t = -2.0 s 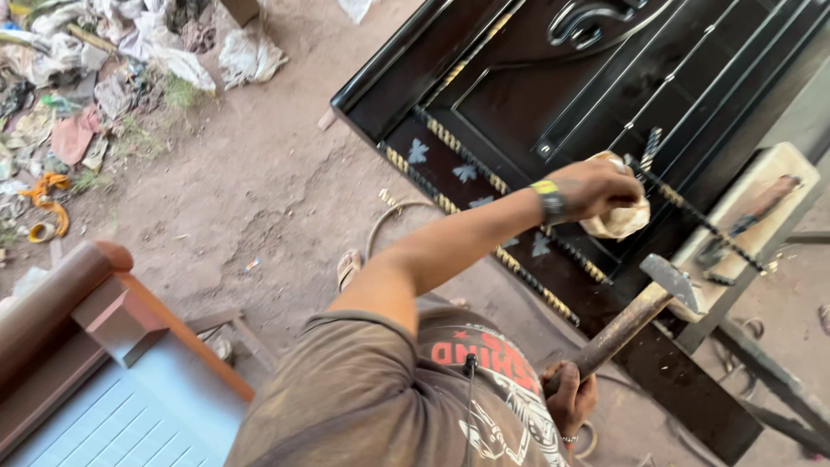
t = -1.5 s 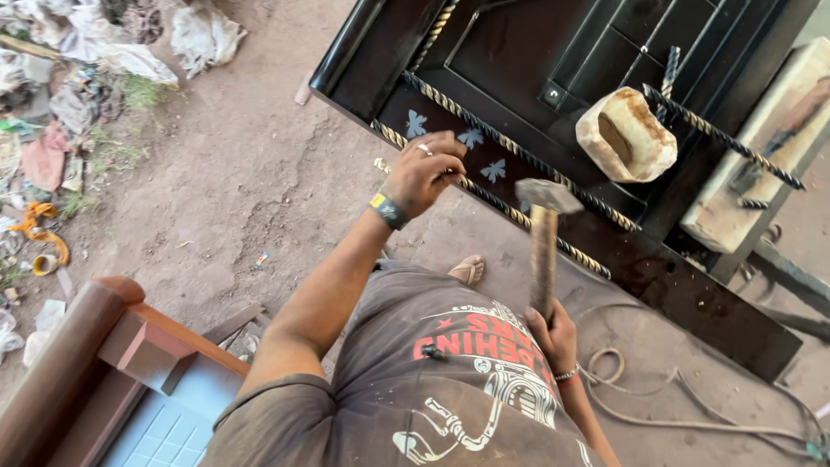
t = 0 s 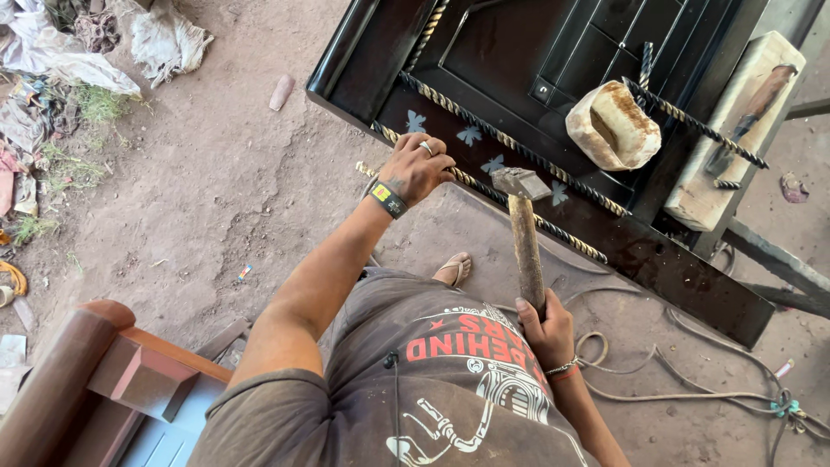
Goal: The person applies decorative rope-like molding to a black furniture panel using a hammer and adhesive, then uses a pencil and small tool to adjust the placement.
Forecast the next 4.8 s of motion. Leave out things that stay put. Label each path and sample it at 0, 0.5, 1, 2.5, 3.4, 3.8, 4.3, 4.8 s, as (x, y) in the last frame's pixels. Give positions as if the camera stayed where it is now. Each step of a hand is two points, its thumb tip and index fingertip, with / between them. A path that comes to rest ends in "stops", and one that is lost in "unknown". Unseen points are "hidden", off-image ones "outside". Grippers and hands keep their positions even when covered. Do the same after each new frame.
wooden-handled hammer: (525, 241) (504, 236) (512, 236) (529, 255) (595, 279) (607, 278) (603, 268) (593, 269)
left hand: (450, 179)/(450, 163) (454, 181)/(453, 167) (455, 178)/(454, 164) (449, 183)/(445, 169) (600, 147)/(600, 136) (580, 145)/(587, 143) (576, 149)/(580, 143) (603, 142)/(603, 134)
right hand: (519, 299)/(526, 303) (507, 291)/(517, 300) (513, 291)/(528, 298) (518, 312)/(523, 317) (570, 325)/(563, 331) (582, 319)/(570, 324) (581, 306)/(569, 309) (574, 312)/(561, 309)

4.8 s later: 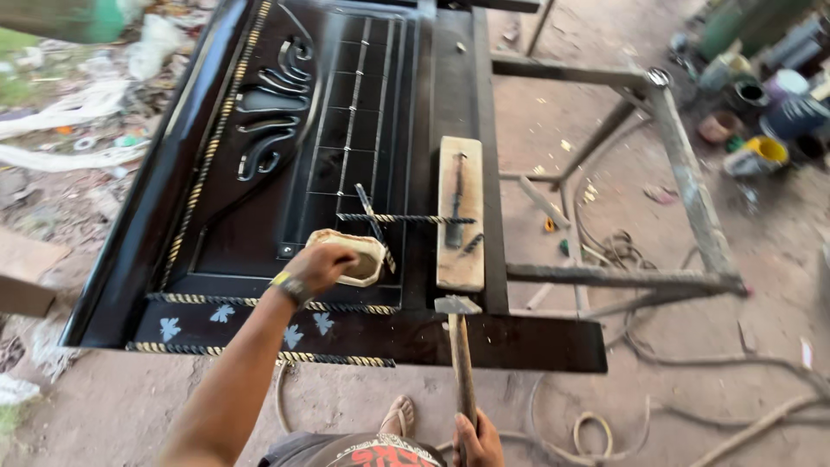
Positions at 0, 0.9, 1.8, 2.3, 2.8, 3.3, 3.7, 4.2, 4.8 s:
wooden-handled hammer: (462, 363) (415, 399) (378, 393) (395, 404) (377, 395) (420, 427) (410, 409) (383, 387) (404, 394)
left hand: (356, 266)/(358, 260) (322, 326)/(321, 320) (333, 336)/(334, 328) (327, 349)/(321, 285) stops
right hand: (461, 417)/(457, 420) (413, 464)/outside (387, 449)/(405, 446) (394, 464)/outside (389, 454)/(403, 456) outside/(396, 465) (398, 460)/(406, 460) (390, 447)/(406, 443) (398, 460)/outside

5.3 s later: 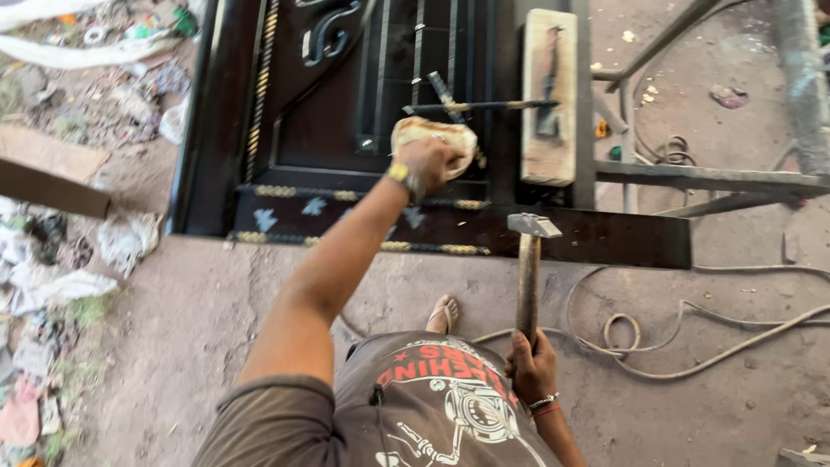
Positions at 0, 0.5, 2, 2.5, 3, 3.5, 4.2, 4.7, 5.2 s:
wooden-handled hammer: (528, 280) (567, 265) (498, 312) (510, 317) (501, 320) (521, 332) (500, 329) (484, 323) (511, 321)
left hand: (458, 175)/(463, 147) (443, 165)/(448, 165) (459, 265)/(457, 260) (455, 269)/(452, 260) (454, 269)/(450, 263) (453, 270)/(449, 263) (412, 269)/(409, 257) (368, 270)/(363, 259) (350, 269)/(340, 255)
right hand: (516, 333)/(515, 345) (546, 316)/(542, 325) (505, 367)/(515, 374) (513, 372)/(519, 378) (519, 374)/(532, 381) (517, 386)/(523, 389) (512, 380)/(526, 382) (498, 372)/(510, 372) (519, 374)/(528, 380)

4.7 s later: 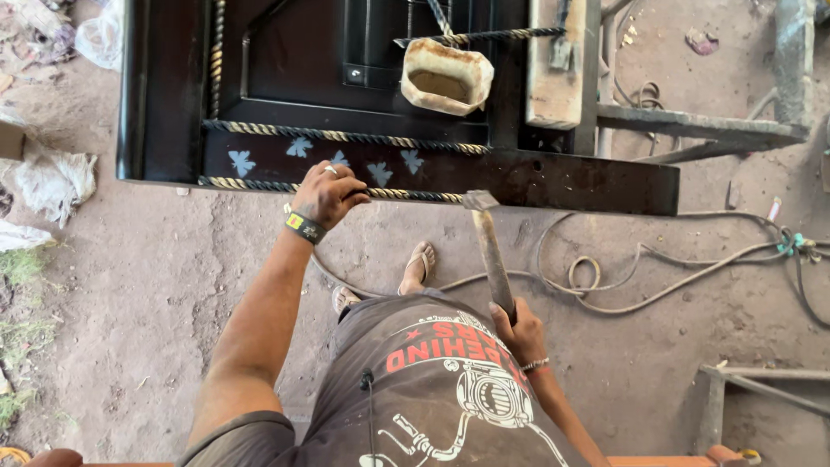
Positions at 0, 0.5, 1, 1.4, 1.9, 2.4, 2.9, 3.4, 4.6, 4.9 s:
wooden-handled hammer: (492, 257) (513, 263) (596, 175) (597, 169) (618, 196) (585, 198) stops
short black-and-gold rope molding strip: (445, 26) (445, 26) (445, 26) (445, 26) (445, 26) (445, 26) (445, 26) (475, 62) (466, 183) (456, 183)
left hand: (369, 199)/(363, 186) (348, 197)/(337, 181) (480, 209)/(484, 153) (482, 208)/(488, 164) (487, 208)/(492, 151) (486, 208)/(489, 149) (484, 208)/(492, 149) (501, 152)/(486, 108) (447, 173)/(454, 162) (445, 175)/(451, 164)
right hand: (496, 305)/(505, 305) (517, 306)/(523, 312) (598, 212)/(621, 212) (612, 194)/(625, 195) (592, 108)/(601, 100) (530, 68)/(533, 48) (484, 104)/(481, 84) (483, 105)/(482, 88) (461, 249)/(468, 233) (452, 251)/(459, 238)

